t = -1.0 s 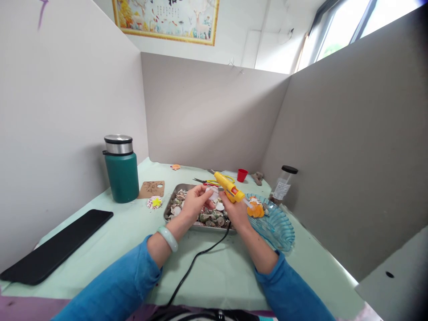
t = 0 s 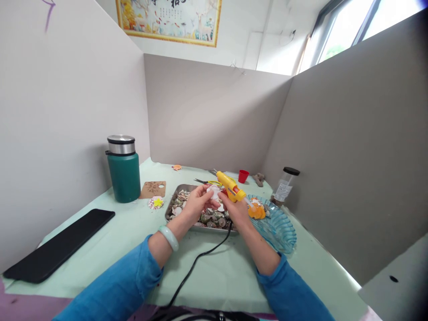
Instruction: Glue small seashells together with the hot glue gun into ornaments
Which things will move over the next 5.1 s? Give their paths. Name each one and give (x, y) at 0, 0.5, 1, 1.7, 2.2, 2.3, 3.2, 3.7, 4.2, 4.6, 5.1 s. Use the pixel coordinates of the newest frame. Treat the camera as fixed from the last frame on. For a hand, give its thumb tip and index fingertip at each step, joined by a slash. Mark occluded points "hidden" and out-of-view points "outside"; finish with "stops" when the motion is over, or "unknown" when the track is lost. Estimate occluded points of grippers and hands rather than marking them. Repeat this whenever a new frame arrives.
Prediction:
yellow hot glue gun: (231, 185) (227, 187) (228, 188) (230, 186) (219, 194) stops
small white seashell ornament: (214, 193) (214, 193) (213, 196) (209, 190) (198, 184) stops
left hand: (217, 191)/(212, 190) (217, 191)/(214, 190) (216, 190)/(213, 193) (212, 189)/(210, 190) (202, 183)/(201, 187) (201, 183)/(201, 186) (199, 182)/(200, 182) (199, 182)/(201, 182) stops
right hand: (220, 192)/(221, 193) (219, 193)/(221, 201) (220, 193)/(220, 196) (221, 191)/(220, 195) (213, 198)/(215, 201) (213, 198)/(216, 201) (213, 199)/(216, 201) (213, 198)/(217, 203) (214, 198)/(217, 202) stops

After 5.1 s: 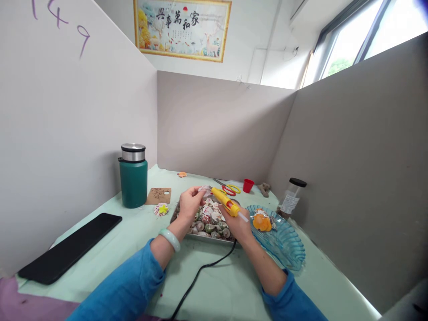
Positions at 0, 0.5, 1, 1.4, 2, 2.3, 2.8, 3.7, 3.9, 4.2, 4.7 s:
small white seashell ornament: (205, 191) (204, 190) (204, 191) (204, 190) (204, 191) (204, 192) (203, 192) (204, 192) (205, 192) (206, 192) (217, 201)
left hand: (207, 188)/(206, 190) (207, 188)/(205, 189) (207, 187)/(205, 189) (206, 188)/(205, 189) (208, 190)/(207, 192) (208, 190)/(208, 193) (208, 190)/(208, 194) (207, 189)/(205, 191) (208, 189)/(205, 191) (210, 190)/(207, 193) (219, 201)/(215, 202)

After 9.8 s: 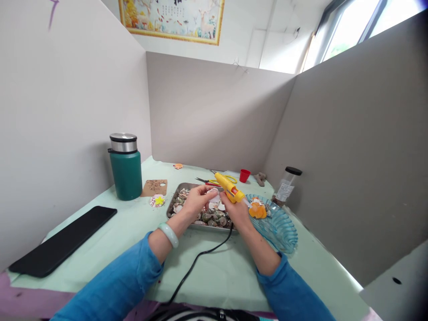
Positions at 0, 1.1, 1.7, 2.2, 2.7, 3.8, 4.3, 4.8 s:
yellow hot glue gun: (229, 186) (228, 187) (230, 186) (221, 191) stops
small white seashell ornament: (215, 194) (213, 194) (214, 193) (201, 184) stops
left hand: (218, 192)/(216, 192) (217, 192)/(214, 194) (219, 193)/(215, 192) (207, 184)/(203, 187) (205, 182)/(202, 187) (205, 183)/(203, 187) (204, 182)/(201, 184) (203, 182)/(201, 183)

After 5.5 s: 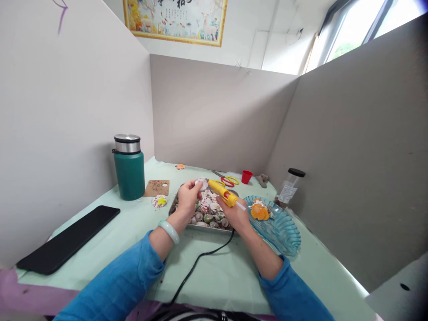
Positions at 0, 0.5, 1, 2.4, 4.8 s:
yellow hot glue gun: (223, 193) (222, 193) (221, 194) (231, 187) (236, 187)
small white seashell ornament: (202, 185) (202, 185) (202, 186) (215, 193) (216, 195)
left hand: (204, 182)/(201, 185) (208, 184)/(206, 188) (207, 184)/(205, 188) (218, 193)/(216, 191) (215, 186)/(213, 197)

